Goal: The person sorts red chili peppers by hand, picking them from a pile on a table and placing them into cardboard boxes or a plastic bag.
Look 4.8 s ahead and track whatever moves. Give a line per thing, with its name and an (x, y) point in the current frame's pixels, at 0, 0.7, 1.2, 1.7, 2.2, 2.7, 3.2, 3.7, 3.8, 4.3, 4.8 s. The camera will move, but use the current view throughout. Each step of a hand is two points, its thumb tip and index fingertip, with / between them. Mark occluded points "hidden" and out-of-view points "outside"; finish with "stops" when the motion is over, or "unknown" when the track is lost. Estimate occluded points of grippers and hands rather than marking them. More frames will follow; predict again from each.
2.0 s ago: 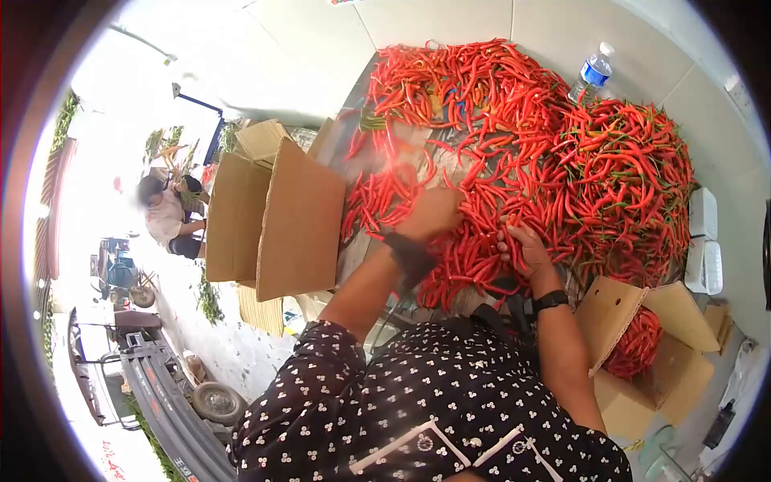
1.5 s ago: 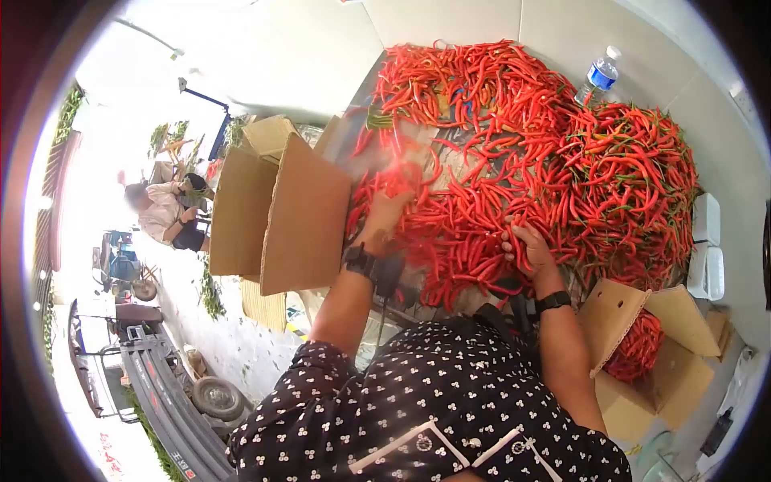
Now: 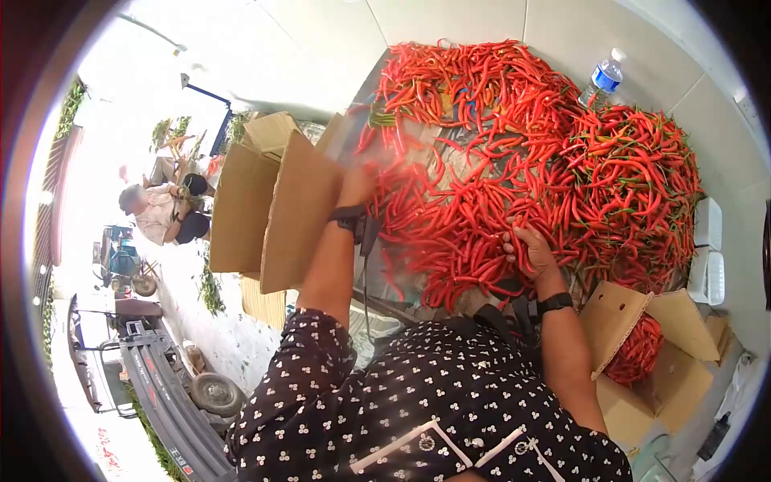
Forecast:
bunch of red chili peppers: (519, 249) (516, 235) (432, 276) (349, 317) hidden hidden hidden hidden hidden hidden hidden
small handful of red chili peppers: hidden (417, 218) (389, 286) (328, 326) hidden hidden hidden hidden hidden hidden hidden
left hand: (377, 177)/(371, 174) (434, 195)/(433, 192) (394, 265)/(396, 263) (337, 322)/(336, 320) (336, 332)/(323, 320) (358, 274)/(347, 254) (396, 229)/(394, 212) (401, 238)/(405, 216) (408, 242)/(413, 220) (391, 265)/(385, 256) (419, 256)/(417, 244)
right hand: (517, 228)/(511, 220) (513, 213)/(505, 204) (412, 256)/(407, 251) (333, 318)/(334, 314) (327, 328)/(335, 308) (471, 255)/(470, 251) (510, 261)/(516, 253) (464, 253)/(462, 240) (446, 257)/(442, 246) (496, 245)/(498, 257) (516, 286)/(522, 292)

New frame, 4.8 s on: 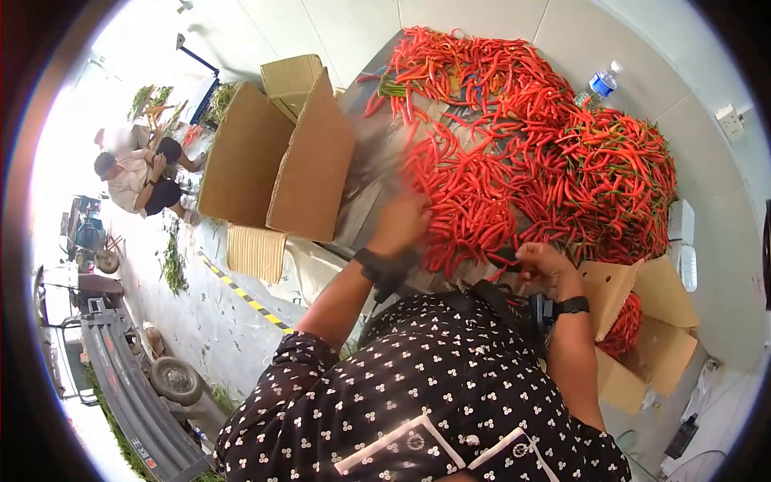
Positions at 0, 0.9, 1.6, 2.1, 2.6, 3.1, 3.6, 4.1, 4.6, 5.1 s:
left hand: (427, 215)/(425, 204) (471, 223)/(472, 214) (401, 187)/(404, 180) (466, 211)/(471, 201) (452, 210)/(457, 198) (436, 213)/(447, 200) (438, 219)/(451, 209) (416, 190)/(426, 175) (462, 217)/(464, 210) (488, 196)/(496, 184)
right hand: (520, 250)/(525, 256) (478, 212)/(474, 213) (514, 220)/(505, 217) (497, 237)/(488, 231) (490, 229)/(480, 220) (510, 227)/(501, 219) stops

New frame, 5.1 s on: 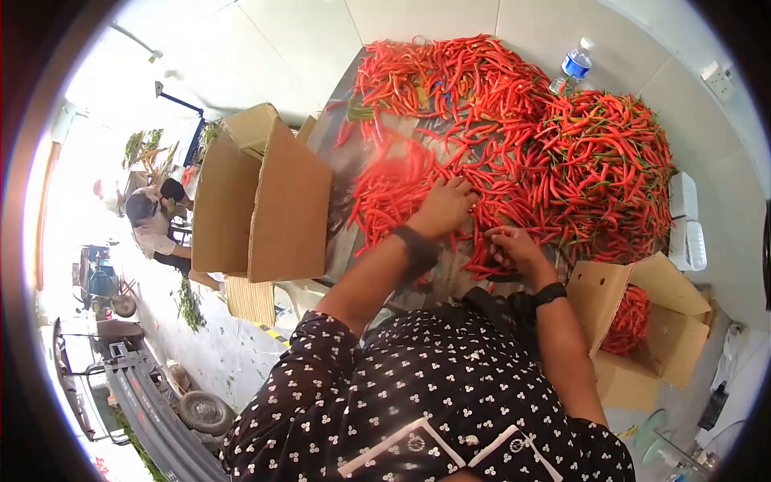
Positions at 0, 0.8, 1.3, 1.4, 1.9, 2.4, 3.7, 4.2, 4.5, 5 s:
left hand: (466, 210)/(473, 197) (406, 209)/(407, 201) (386, 202)/(379, 187) (395, 206)/(390, 193) (455, 169)/(452, 159) (503, 208)/(503, 200) (520, 105)/(520, 88) (455, 168)/(471, 148) (422, 160)/(433, 145) (485, 116)/(482, 111)
right hand: (495, 236)/(488, 236) (497, 235)/(489, 234) (527, 229)/(526, 225) (512, 228)/(512, 224) (486, 216)/(480, 216) (511, 201)/(498, 204) (509, 198)/(503, 210) stops

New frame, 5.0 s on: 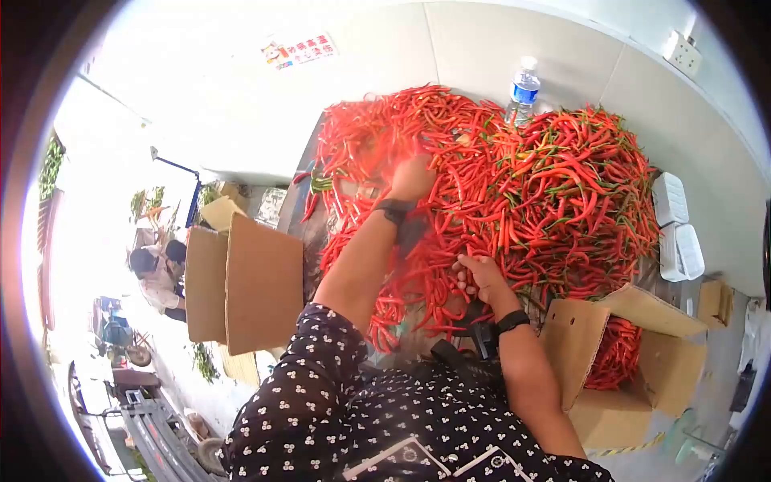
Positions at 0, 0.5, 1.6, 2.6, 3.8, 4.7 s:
left hand: (431, 171)/(429, 166) (405, 166)/(408, 167) (364, 239)/(368, 245) (362, 245)/(369, 249) (347, 244)/(354, 253) (351, 249)/(359, 242)
right hand: (461, 256)/(458, 267) (463, 256)/(458, 268) (434, 229)/(433, 225) (408, 258)/(413, 249) (369, 226)/(377, 229) (358, 225)/(366, 222)

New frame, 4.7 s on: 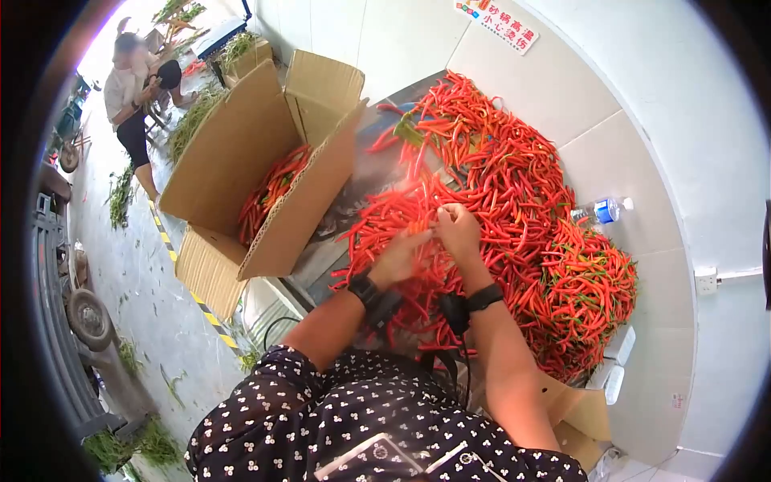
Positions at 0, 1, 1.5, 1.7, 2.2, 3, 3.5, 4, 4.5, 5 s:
left hand: (425, 229)/(434, 227) (429, 235)/(431, 230) (431, 236)/(433, 230) (431, 236)/(434, 230) (429, 235)/(438, 233) (434, 239)/(438, 238) stops
right hand: (439, 209)/(441, 209) (426, 178)/(431, 176) (450, 201)/(464, 202) (446, 230)/(461, 230) (441, 237)/(441, 227) (458, 202)/(461, 199) (490, 196)/(498, 204) (537, 208)/(530, 206) (516, 209)/(521, 209) (530, 213)/(527, 214)

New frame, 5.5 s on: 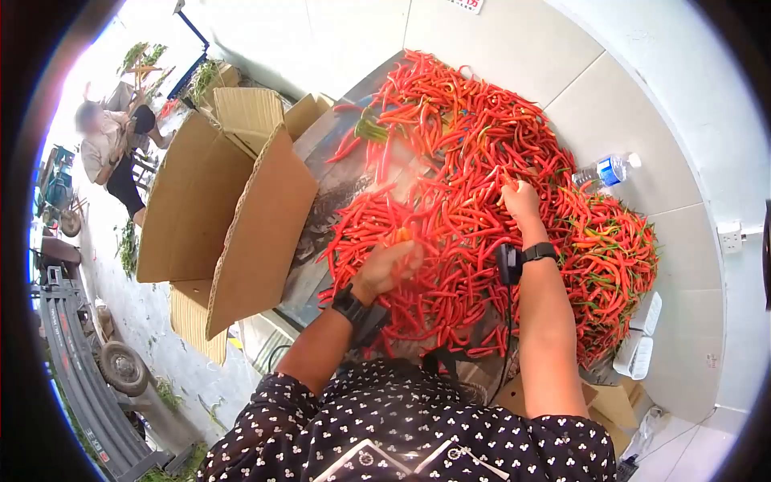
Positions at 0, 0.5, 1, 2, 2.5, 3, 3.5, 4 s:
few orange chili peppers: (510, 183) (455, 216) (462, 223) (476, 237) (450, 222) (451, 245) (452, 271) hidden
left hand: (410, 242)/(415, 246) (410, 241)/(415, 250) (411, 245)/(415, 247) (410, 243)/(416, 247) (410, 242)/(416, 248) (410, 243)/(417, 247) (426, 249)/(430, 249) (459, 283)/(456, 273)
right hand: (506, 189)/(509, 189) (451, 215)/(448, 216) (440, 219)/(444, 217) (482, 228)/(474, 224) (437, 225)/(437, 227) (427, 230)/(440, 224) (451, 251)/(445, 249) (456, 270)/(454, 262)

